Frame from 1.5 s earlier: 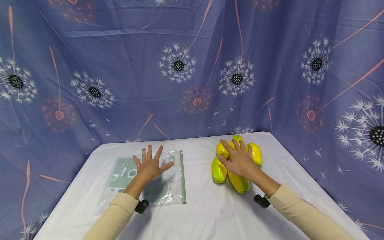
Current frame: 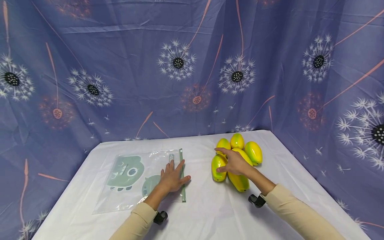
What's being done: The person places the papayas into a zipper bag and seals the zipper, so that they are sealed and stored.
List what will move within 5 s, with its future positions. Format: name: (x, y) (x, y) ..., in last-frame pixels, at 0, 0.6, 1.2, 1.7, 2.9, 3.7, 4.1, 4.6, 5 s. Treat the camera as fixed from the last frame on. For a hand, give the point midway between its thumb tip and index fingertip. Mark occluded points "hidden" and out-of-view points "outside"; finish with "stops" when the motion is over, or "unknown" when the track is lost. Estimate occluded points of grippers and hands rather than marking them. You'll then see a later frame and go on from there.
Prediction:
clear zipper bag with green cartoon print: (143, 179) (143, 179) (143, 178) (143, 178) (145, 177) (147, 177) (150, 177) (153, 176) (155, 175)
yellow-green papaya: (219, 168) (219, 168) (218, 169) (218, 168) (215, 165) (213, 164) (209, 156) (203, 154) (200, 155)
left hand: (186, 170) (186, 172) (185, 171) (183, 169) (178, 166) (178, 164) (179, 163) (180, 160) (182, 159)
right hand: (216, 161) (218, 163) (219, 163) (219, 163) (216, 162) (214, 159) (210, 151) (204, 150) (202, 151)

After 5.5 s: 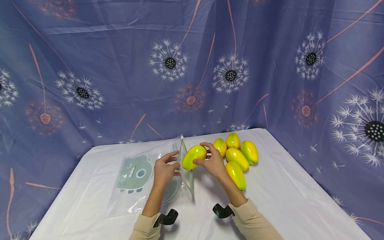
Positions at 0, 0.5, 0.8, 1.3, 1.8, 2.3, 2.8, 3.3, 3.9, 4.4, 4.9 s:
yellow-green papaya: (194, 157) (193, 160) (191, 161) (190, 164) (186, 169) (182, 173) (178, 178) stops
right hand: (197, 153) (195, 156) (195, 157) (193, 160) (191, 164) (189, 169) (188, 175) (192, 171) (222, 158) (231, 162) (231, 165)

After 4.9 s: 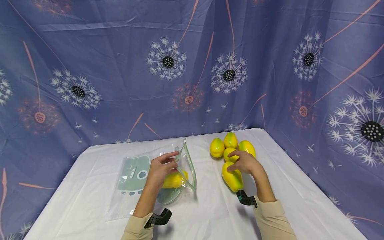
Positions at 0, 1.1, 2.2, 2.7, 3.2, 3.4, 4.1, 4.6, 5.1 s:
yellow-green papaya: (232, 177) (231, 176) (209, 162) (203, 160) (196, 158) (192, 158) (185, 161) (185, 163) (184, 166)
right hand: (229, 165) (227, 168) (210, 154) (205, 153) (200, 152) (197, 154) (190, 159) (190, 162) (190, 166)

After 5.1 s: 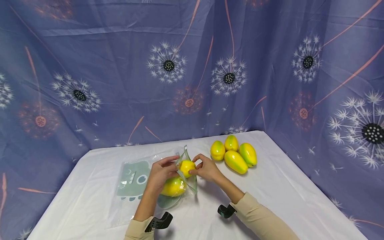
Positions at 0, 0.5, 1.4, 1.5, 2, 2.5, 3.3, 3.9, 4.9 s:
right hand: (191, 169) (187, 171) (188, 170) (190, 168) (207, 157) (227, 152) (240, 158) (239, 162) (240, 163)

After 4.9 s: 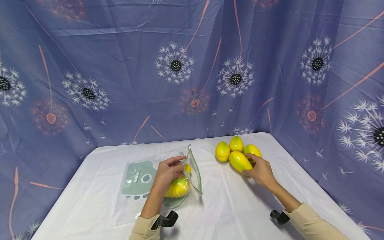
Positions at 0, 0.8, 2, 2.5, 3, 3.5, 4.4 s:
yellow-green papaya: (241, 163) (235, 161) (208, 170) (203, 172) (199, 175) (197, 176) (192, 178)
right hand: (245, 164) (239, 163) (210, 171) (205, 173) (201, 175) (200, 177) (198, 179)

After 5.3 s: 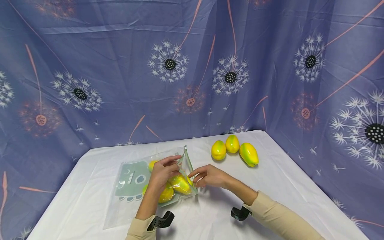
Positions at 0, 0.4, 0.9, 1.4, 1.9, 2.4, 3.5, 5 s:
yellow-green papaya: (218, 151) (218, 151) (218, 151) (218, 151) (218, 151) (218, 150) (218, 150) (206, 156)
right hand: (192, 183) (192, 183) (200, 170) (211, 154) (219, 148) (219, 147) (217, 150) (209, 154)

